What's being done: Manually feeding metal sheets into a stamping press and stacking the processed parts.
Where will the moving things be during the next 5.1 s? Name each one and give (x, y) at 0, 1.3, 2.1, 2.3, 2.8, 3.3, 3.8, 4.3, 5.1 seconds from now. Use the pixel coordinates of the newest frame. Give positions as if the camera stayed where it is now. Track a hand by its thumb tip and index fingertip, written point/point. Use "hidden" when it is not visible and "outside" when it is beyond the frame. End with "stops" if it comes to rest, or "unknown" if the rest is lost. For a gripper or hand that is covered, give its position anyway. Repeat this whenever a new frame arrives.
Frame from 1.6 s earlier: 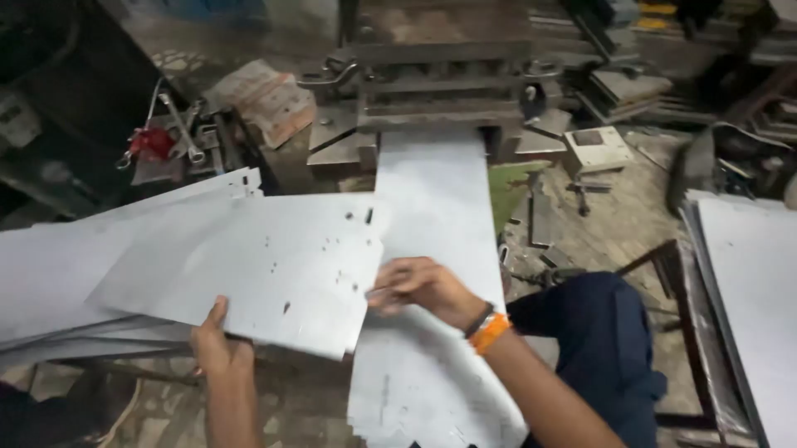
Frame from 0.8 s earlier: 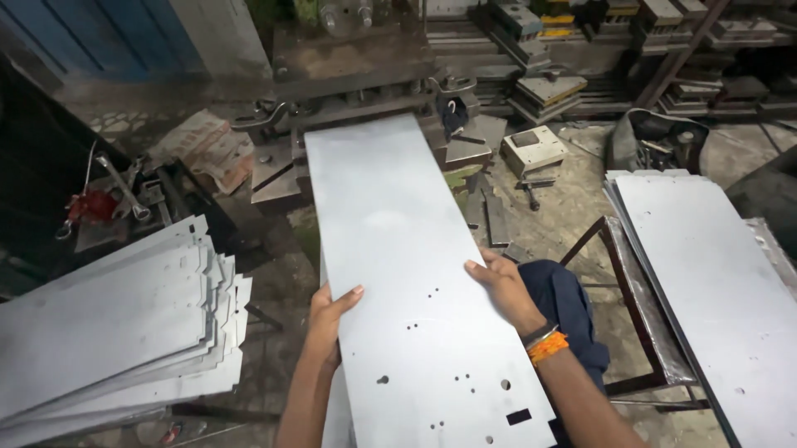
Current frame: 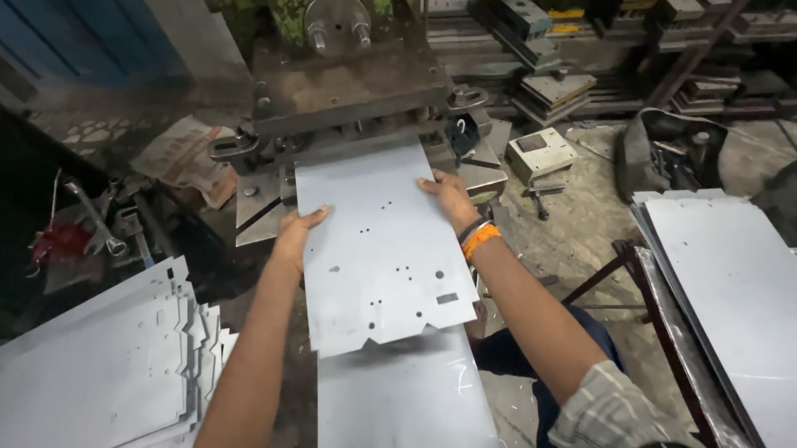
punched grey metal sheet: (377, 230) (377, 228) (373, 231) (387, 289) (395, 382) (328, 363) stops
punched grey metal sheet: (75, 367) (75, 367) (75, 367) (75, 367) (75, 367) (75, 367) (61, 388) (143, 377) (424, 328)
left hand: (329, 213)/(319, 205) (333, 207)/(323, 206) (329, 205)/(317, 199) (354, 267)/(332, 251) (353, 407)/(345, 372) (219, 329)/(186, 315) (227, 339)/(197, 333) (144, 418)/(141, 409) (382, 366)/(377, 348)
right hand: (418, 184)/(422, 173) (425, 179)/(428, 172) (425, 177)/(431, 169) (437, 236)/(445, 214) (473, 363)/(469, 329) (334, 312)/(333, 291) (243, 335)/(260, 334) (327, 307)/(297, 351) (489, 309)/(488, 280)

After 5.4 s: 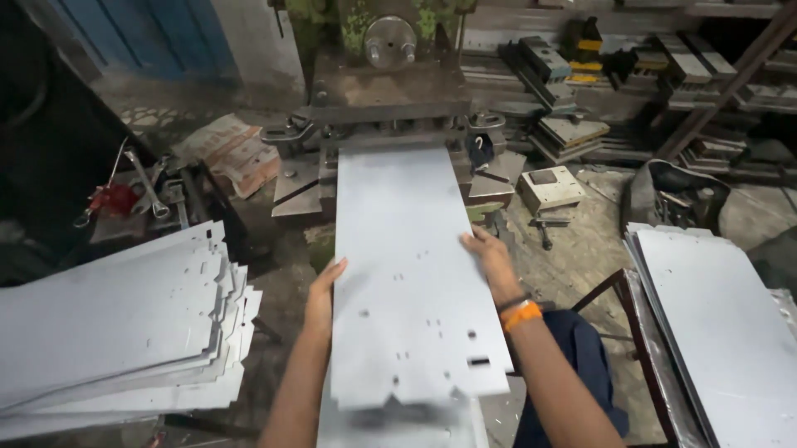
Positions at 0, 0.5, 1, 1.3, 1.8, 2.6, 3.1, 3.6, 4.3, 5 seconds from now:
punched grey metal sheet: (408, 274) (400, 219) (402, 218) (401, 218) (400, 221) (390, 303) (367, 359) (409, 369) stops
punched grey metal sheet: (93, 317) (93, 317) (93, 317) (93, 317) (93, 317) (93, 317) (93, 317) (93, 317) (42, 350) (175, 349)
left hand: (342, 264)/(342, 253) (358, 212)/(352, 209) (361, 213)/(354, 209) (360, 212)/(352, 208) (359, 211)/(352, 208) (352, 323)/(330, 306) (332, 394)/(323, 363) (232, 385)/(229, 381) (191, 330)/(151, 328) (129, 401)/(117, 387)
right hand: (464, 240)/(468, 228) (443, 194)/(446, 185) (443, 190)/(446, 184) (442, 190)/(445, 183) (441, 190)/(445, 184) (441, 292)/(455, 265) (447, 368)/(456, 335) (354, 335)/(348, 310) (250, 342)/(267, 338) (333, 370)/(316, 355)

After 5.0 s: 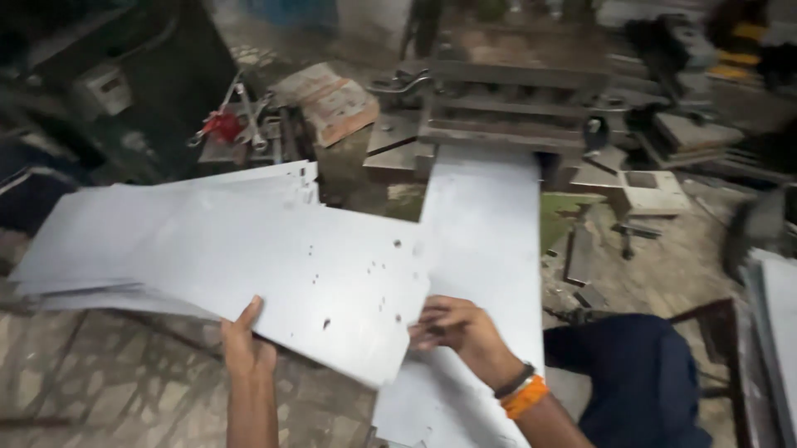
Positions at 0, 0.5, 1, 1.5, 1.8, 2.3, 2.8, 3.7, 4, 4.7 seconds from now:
punched grey metal sheet: (280, 274) (440, 290) (499, 299) (490, 241) (490, 216) (498, 215) (502, 215) (497, 217) (500, 216) (505, 235)
left hand: (257, 306)/(244, 292) (390, 310)/(386, 287) (463, 296)/(455, 268) (469, 206)/(451, 190) (467, 179)/(455, 173) (472, 177)/(458, 171) (473, 177)/(460, 174) (469, 180)/(457, 177) (468, 181)/(457, 178) (471, 207)/(455, 198)
right hand: (440, 323)/(422, 305) (536, 307)/(524, 278) (582, 303)/(571, 290) (559, 201)/(559, 194) (556, 183)/(558, 178) (558, 179)/(561, 175) (556, 176)/(558, 173) (554, 184)/(557, 180) (551, 182)/(555, 178) (559, 208)/(565, 201)

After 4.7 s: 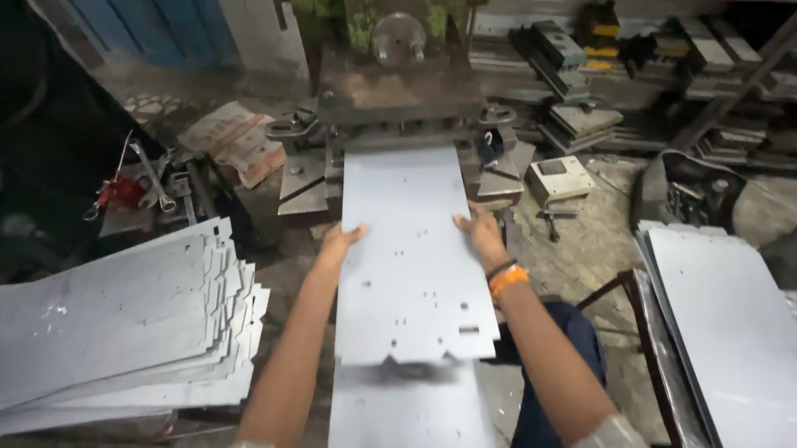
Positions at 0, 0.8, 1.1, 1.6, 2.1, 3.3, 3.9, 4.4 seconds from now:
punched grey metal sheet: (411, 249) (405, 336) (410, 369) stops
punched grey metal sheet: hidden hidden (0, 334) (16, 353) (85, 369) (436, 325) (410, 236) (414, 227)
left hand: (371, 229)/(357, 221) (366, 344)/(352, 328) (312, 325)/(292, 310) (176, 320)/(140, 318) (149, 417)/outside (388, 350)/(380, 318) (366, 212)/(355, 203) (368, 202)/(358, 198)
right hand: (455, 214)/(460, 204) (452, 323)/(457, 309) (424, 319)/(428, 296) (268, 346)/(267, 332) (253, 352)/(257, 355) (501, 320)/(499, 299) (454, 200)/(457, 190) (457, 190)/(459, 186)

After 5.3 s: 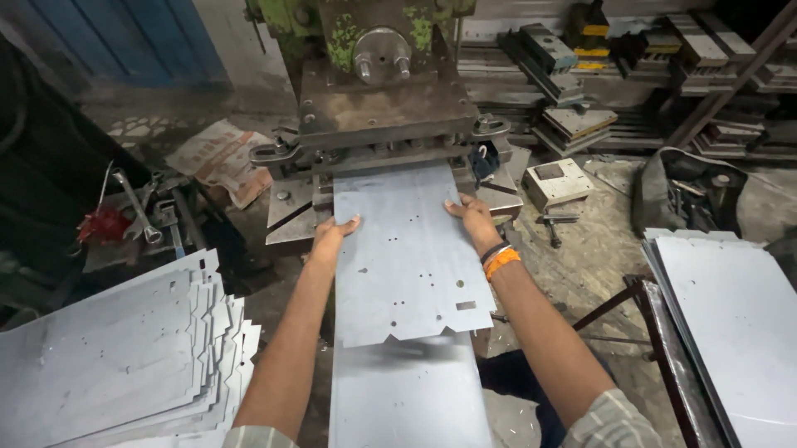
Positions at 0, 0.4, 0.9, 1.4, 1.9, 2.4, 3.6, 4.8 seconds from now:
punched grey metal sheet: (405, 246) (401, 247) (407, 333) (404, 390) (426, 434) stops
punched grey metal sheet: (90, 351) (90, 351) (90, 351) (90, 351) (90, 351) (68, 390) (358, 372) (409, 274)
left hand: (358, 220)/(350, 215) (356, 221)/(348, 217) (353, 352)/(346, 327) (356, 396)/(351, 368) (235, 337)/(210, 325) (226, 372)/(195, 367) (298, 433)/(290, 405) (365, 268)/(357, 258)
right hand: (452, 203)/(453, 197) (448, 204)/(450, 196) (465, 334)/(470, 303) (462, 370)/(463, 332) (355, 324)/(352, 300) (247, 370)/(266, 363) (435, 390)/(421, 351) (471, 253)/(472, 241)

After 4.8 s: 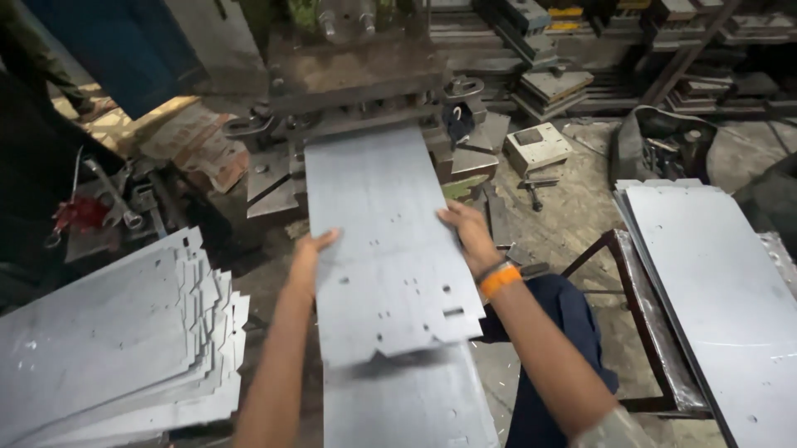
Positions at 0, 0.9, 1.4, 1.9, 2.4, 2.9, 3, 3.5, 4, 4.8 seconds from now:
punched grey metal sheet: (386, 243) (388, 221) (386, 216) (384, 217) (385, 217) (399, 294) (406, 318) (406, 338) (383, 314) (383, 314)
punched grey metal sheet: (85, 326) (85, 326) (85, 326) (85, 326) (85, 326) (85, 326) (85, 326) (85, 326) (85, 326) (12, 385)
left hand: (338, 235)/(331, 228) (340, 201)/(333, 202) (338, 198)/(332, 198) (333, 198)/(328, 199) (338, 195)/(331, 198) (355, 308)/(333, 302) (350, 361)/(349, 341) (355, 367)/(348, 346) (276, 346)/(264, 328) (170, 325)/(132, 328)
right hand: (440, 212)/(441, 202) (428, 183)/(429, 177) (430, 180)/(432, 176) (419, 180)/(426, 174) (423, 180)/(427, 173) (451, 295)/(463, 263) (469, 344)/(467, 308) (472, 345)/(469, 316) (400, 303)/(395, 282) (252, 335)/(260, 317)

